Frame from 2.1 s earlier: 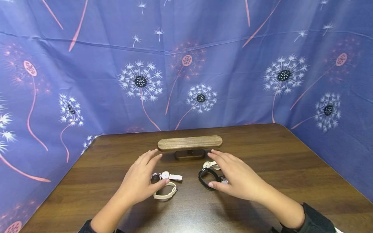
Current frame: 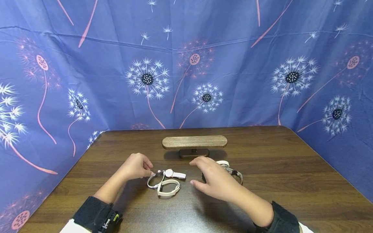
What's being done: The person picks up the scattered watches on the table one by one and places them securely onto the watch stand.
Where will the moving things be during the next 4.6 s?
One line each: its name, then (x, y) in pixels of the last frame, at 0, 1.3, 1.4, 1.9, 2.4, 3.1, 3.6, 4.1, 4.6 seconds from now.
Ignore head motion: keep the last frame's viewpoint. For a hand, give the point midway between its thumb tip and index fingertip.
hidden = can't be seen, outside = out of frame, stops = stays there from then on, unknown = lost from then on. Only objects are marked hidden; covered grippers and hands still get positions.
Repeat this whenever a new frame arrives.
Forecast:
small white watch with rose-gold rim: (155, 179) (165, 160) (167, 158) (187, 148) (192, 150) (193, 156) (191, 157) (187, 156) (169, 153)
left hand: (154, 173) (160, 160) (161, 158) (180, 150) (187, 154) (198, 159) (199, 162) (194, 158) (175, 155)
right hand: (194, 174) (194, 171) (195, 169) (200, 149) (203, 148) (202, 151) (200, 153) (203, 150) (226, 144)

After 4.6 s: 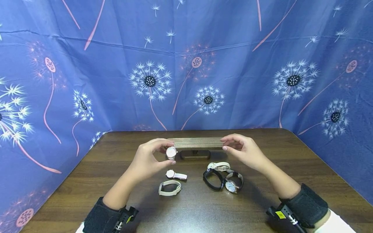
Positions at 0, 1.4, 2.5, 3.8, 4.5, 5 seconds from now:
small white watch with rose-gold rim: (171, 153) (161, 141) (169, 142) (186, 143) (191, 143) (191, 143)
left hand: (177, 155) (165, 144) (174, 146) (190, 146) (196, 147) (196, 147)

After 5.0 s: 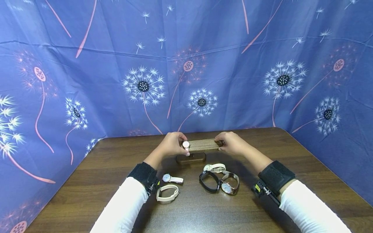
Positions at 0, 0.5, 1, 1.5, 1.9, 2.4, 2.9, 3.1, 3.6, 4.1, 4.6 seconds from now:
cream watch with angular case: (213, 168) (213, 168) (213, 168) (213, 168) (213, 168) (213, 168) (212, 167) (213, 166) (213, 158) (199, 142) (192, 140)
left hand: (191, 149) (190, 147) (177, 144) (166, 158) (167, 161) (169, 162) (171, 164) (170, 164) (176, 161) (193, 141) (195, 142)
right hand: (221, 145) (222, 145) (223, 146) (225, 155) (226, 160) (224, 166) (225, 166) (224, 164) (225, 155) (214, 143) (207, 146)

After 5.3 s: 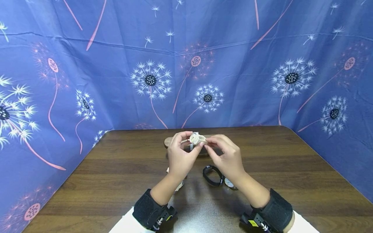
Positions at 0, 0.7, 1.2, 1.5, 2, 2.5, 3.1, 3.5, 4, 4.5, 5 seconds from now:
cream watch with angular case: (196, 138) (201, 144) (204, 145) (207, 145) (229, 139) (236, 137) (227, 138) (226, 139) (224, 139) (221, 138) (218, 139)
left hand: (201, 138) (203, 143) (205, 143) (206, 145) (180, 141) (166, 138) (169, 142) stops
right hand: (210, 145) (207, 146) (207, 148) (212, 147) (233, 139) (240, 138) (230, 139) (229, 140) (227, 140) (223, 139) (220, 140)

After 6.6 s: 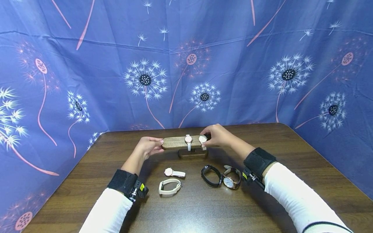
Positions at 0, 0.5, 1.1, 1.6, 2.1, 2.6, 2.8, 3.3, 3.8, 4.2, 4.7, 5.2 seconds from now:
black watch: (212, 176) (212, 176) (212, 176) (212, 176) (212, 176) (212, 176) (213, 177) (213, 176) (212, 168) (206, 152) (202, 141) (198, 149)
left hand: (166, 143) (166, 143) (166, 143) (165, 143) (179, 160) (215, 169) (214, 168) (210, 168) (209, 161) (205, 147) (201, 141) (195, 149)
right hand: (204, 142) (200, 142) (199, 142) (206, 143) (216, 149) (224, 150) (225, 150) (223, 153) (222, 149) (212, 141) (208, 140) (211, 146)

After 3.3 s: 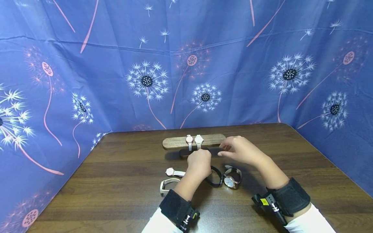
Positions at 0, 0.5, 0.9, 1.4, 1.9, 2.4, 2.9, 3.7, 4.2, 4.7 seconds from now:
black watch: (214, 176) (213, 168) (207, 151) (202, 141) (198, 149) (200, 156) (197, 153) (165, 136) (155, 136) (152, 140)
left hand: (211, 167) (210, 161) (205, 147) (201, 141) (194, 148) (199, 155) (199, 155) (167, 137) (157, 137) (155, 142)
right hand: (223, 153) (222, 149) (212, 141) (208, 139) (210, 146) (210, 150) (208, 146) (225, 133) (224, 137) (220, 141)

